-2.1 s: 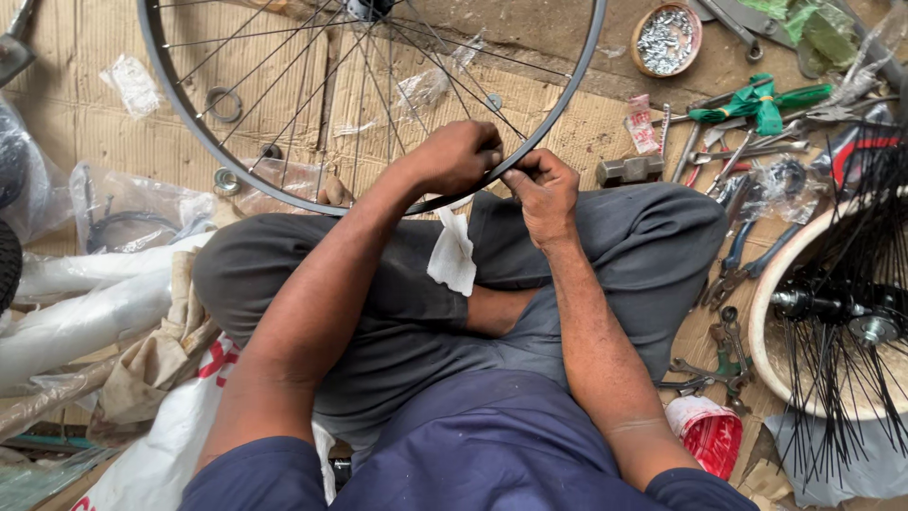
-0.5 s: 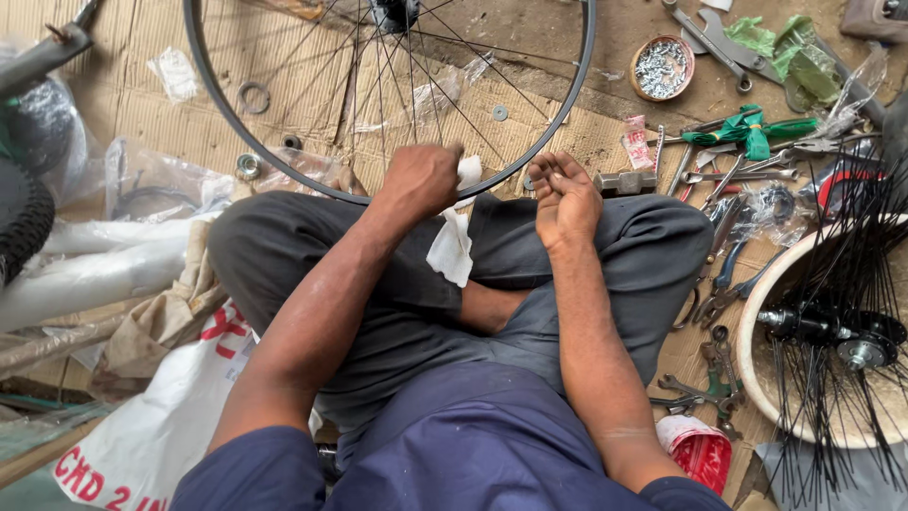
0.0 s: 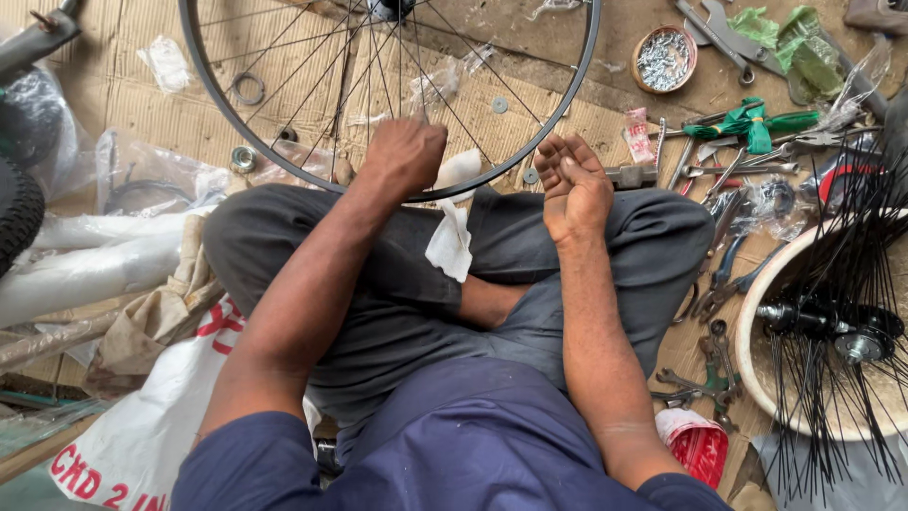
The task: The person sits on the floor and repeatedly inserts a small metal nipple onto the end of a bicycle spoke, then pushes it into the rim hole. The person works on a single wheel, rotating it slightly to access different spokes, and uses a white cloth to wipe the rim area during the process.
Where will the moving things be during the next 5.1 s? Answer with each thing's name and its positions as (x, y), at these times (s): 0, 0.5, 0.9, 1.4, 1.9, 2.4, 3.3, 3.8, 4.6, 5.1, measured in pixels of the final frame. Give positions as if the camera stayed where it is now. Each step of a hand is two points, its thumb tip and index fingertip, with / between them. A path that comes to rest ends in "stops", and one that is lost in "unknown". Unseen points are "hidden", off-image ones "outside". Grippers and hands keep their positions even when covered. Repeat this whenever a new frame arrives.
grey-rimmed bicycle wheel: (390, 40) (403, 44) (402, 39) (381, 49) (375, 53) (377, 50) (381, 53) (381, 55) (383, 39) (388, 41)
left hand: (423, 147)/(424, 151) (430, 184)/(418, 183) (462, 166)/(462, 162) (469, 155)/(467, 152) (489, 140)/(485, 156) (493, 141)/(492, 151) (486, 143)/(483, 155) (482, 146)/(487, 156) (487, 145)/(484, 158) (494, 138)/(473, 160)
right hand: (571, 160)/(570, 139) (558, 149)/(551, 142) (527, 144)/(520, 141) (521, 159)/(520, 148) (504, 175)/(509, 173) (496, 178)/(496, 176) (494, 168)/(505, 170) (495, 167)/(501, 169) stops

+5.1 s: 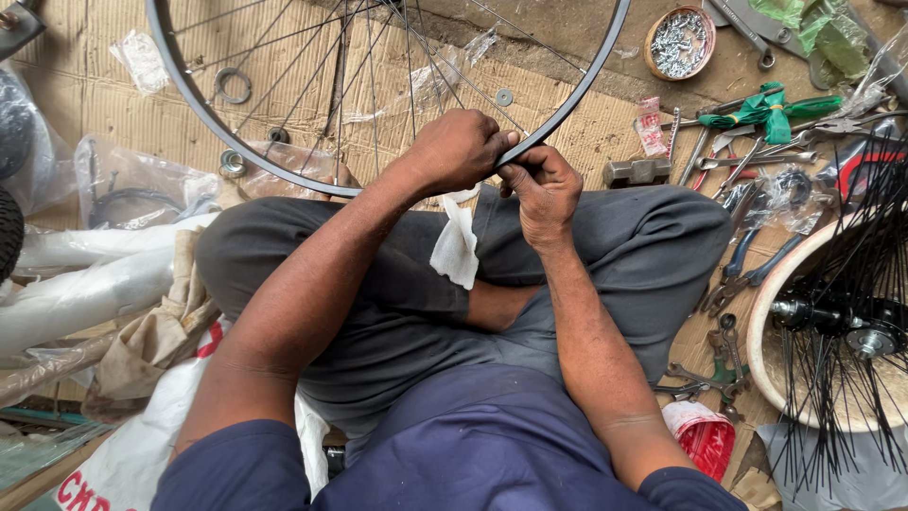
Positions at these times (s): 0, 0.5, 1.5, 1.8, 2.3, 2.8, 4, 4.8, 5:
left hand: (506, 137)/(483, 160) (504, 146)/(496, 155) (510, 134)/(490, 153) (510, 133)/(485, 153) (503, 142)/(498, 148) (510, 136)/(491, 147) (514, 136)/(497, 148) (511, 134)/(498, 148) (513, 133)/(489, 151)

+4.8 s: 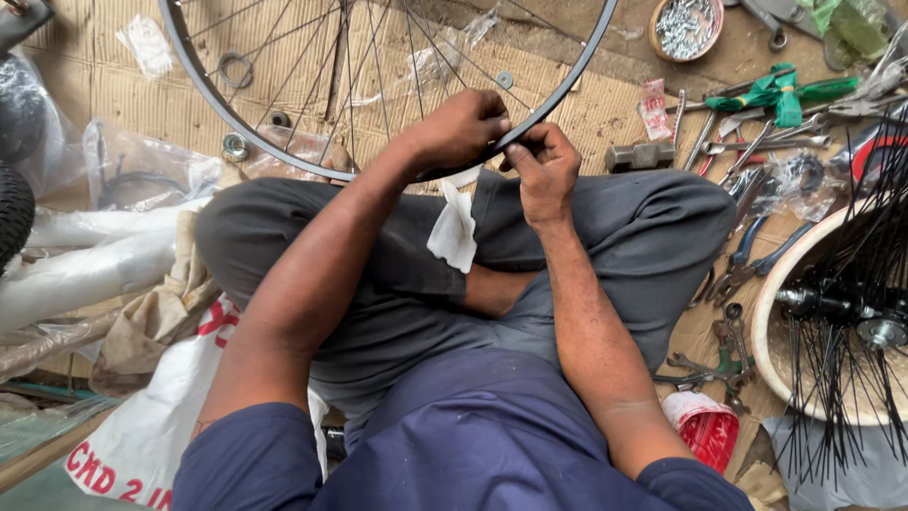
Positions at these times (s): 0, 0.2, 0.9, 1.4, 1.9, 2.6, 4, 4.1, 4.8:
grey-rimmed bicycle wheel: (387, 28) (385, 23) outside outside outside (375, 9) (383, 7) (381, 10) (376, 36)
handful of small metal spoke nipples: hidden hidden hidden hidden hidden hidden (706, 17) (717, 18) (555, 145)
left hand: (510, 120)/(497, 134) (512, 119)/(488, 139) (388, 88)/(381, 84) (383, 23)/(380, 28) (387, 41)/(388, 41) (408, 48)/(405, 54) (490, 114)/(479, 113) (489, 112)/(480, 111) (490, 105)/(481, 103)

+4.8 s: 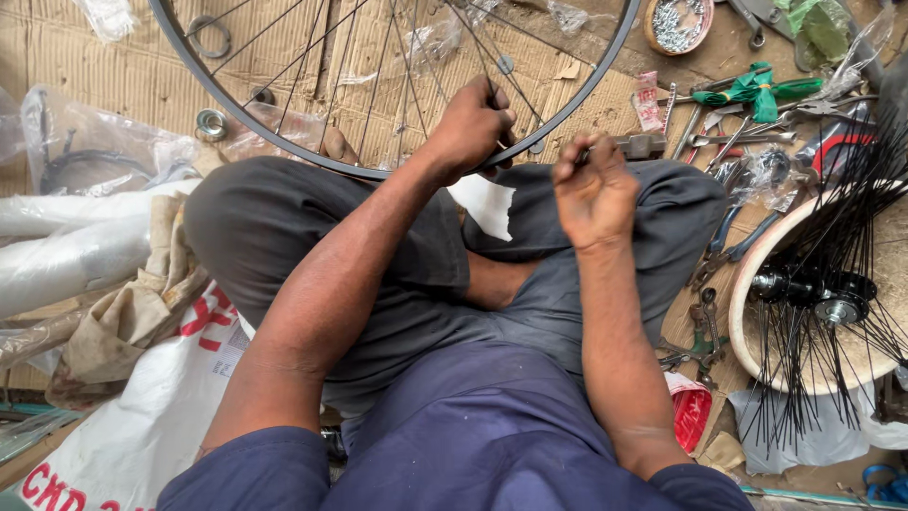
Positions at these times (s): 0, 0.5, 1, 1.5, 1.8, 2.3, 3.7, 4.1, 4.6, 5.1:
grey-rimmed bicycle wheel: (393, 26) (388, 33) (388, 35) (391, 36) (393, 37) (404, 25) outside outside outside outside
handful of small metal spoke nipples: (583, 156) (527, 162) (545, 170) (550, 164) (549, 161) (561, 151) (556, 154) stops
left hand: (515, 110)/(505, 106) (520, 112)/(508, 107) (520, 114)/(506, 108) (518, 112)/(506, 109) (519, 110)/(507, 110) (528, 129)/(521, 119) (528, 130)/(519, 131) (521, 124)/(512, 125) (526, 128)/(507, 130) (526, 120)/(506, 125)
right hand: (608, 143)/(594, 142) (535, 161)/(537, 152) (516, 156)/(527, 156) (516, 155)/(530, 155) (517, 153)/(527, 154) (526, 149)/(540, 145) (528, 153)/(535, 147) stops

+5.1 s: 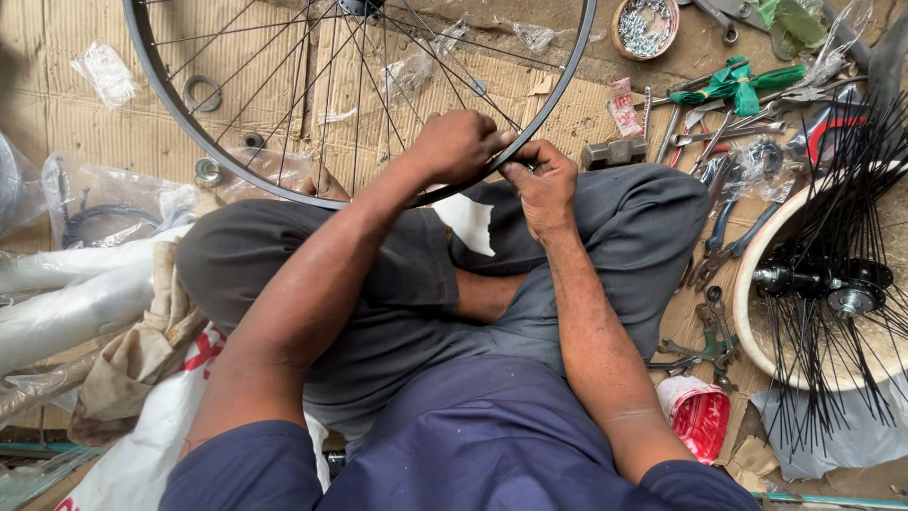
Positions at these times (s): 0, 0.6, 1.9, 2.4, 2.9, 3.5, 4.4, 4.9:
handful of small metal spoke nipples: (531, 168) hidden (544, 152) (533, 168) (530, 168) (514, 176) hidden hidden
left hand: (503, 140)/(487, 147) (502, 144)/(482, 157) (454, 162)/(448, 165) (498, 138)/(489, 140) (489, 137)/(491, 152) (492, 144)/(487, 158) (492, 140)/(485, 151) (491, 135)/(476, 150)
right hand: (506, 165)/(509, 160) (504, 164)/(507, 161) (559, 139)/(555, 124) (535, 159)/(542, 153) (502, 163)/(508, 158) (494, 169)/(498, 167) (491, 162)/(500, 157) (490, 161)/(497, 155)

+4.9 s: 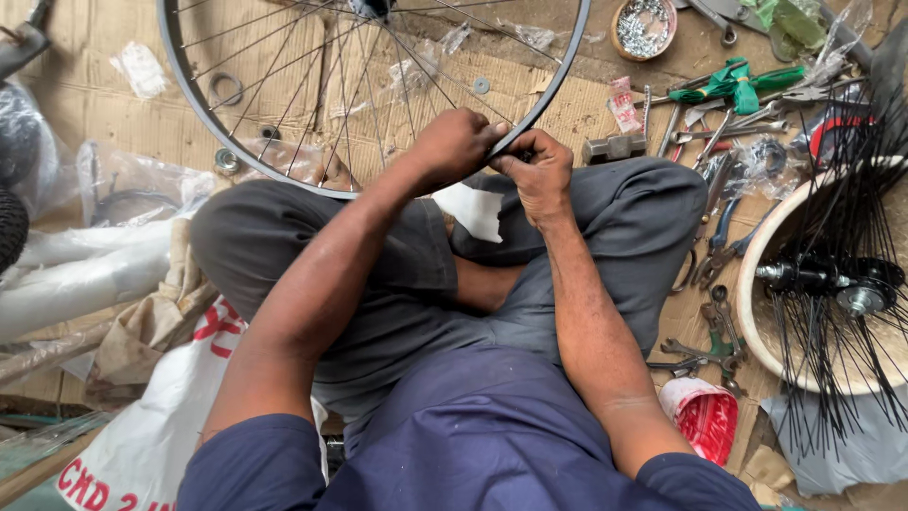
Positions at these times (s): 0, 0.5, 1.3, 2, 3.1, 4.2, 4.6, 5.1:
grey-rimmed bicycle wheel: (373, 34) (377, 30) (381, 34) (375, 32) outside outside outside (365, 8)
handful of small metal spoke nipples: hidden hidden hidden hidden (546, 123) (530, 132) (528, 135) (546, 132)
left hand: (499, 130)/(485, 145) (499, 128)/(486, 138) (499, 131)/(484, 143) (489, 146)/(468, 161) outside/(397, 7) outside outside/(406, 5) (450, 136)/(435, 141)
right hand: (498, 156)/(505, 150) (499, 154)/(506, 147) (500, 156)/(507, 150) (503, 168)/(506, 159) (557, 93)/(551, 87) (539, 97)/(534, 95) (535, 103)/(533, 100) (554, 101)/(558, 98)

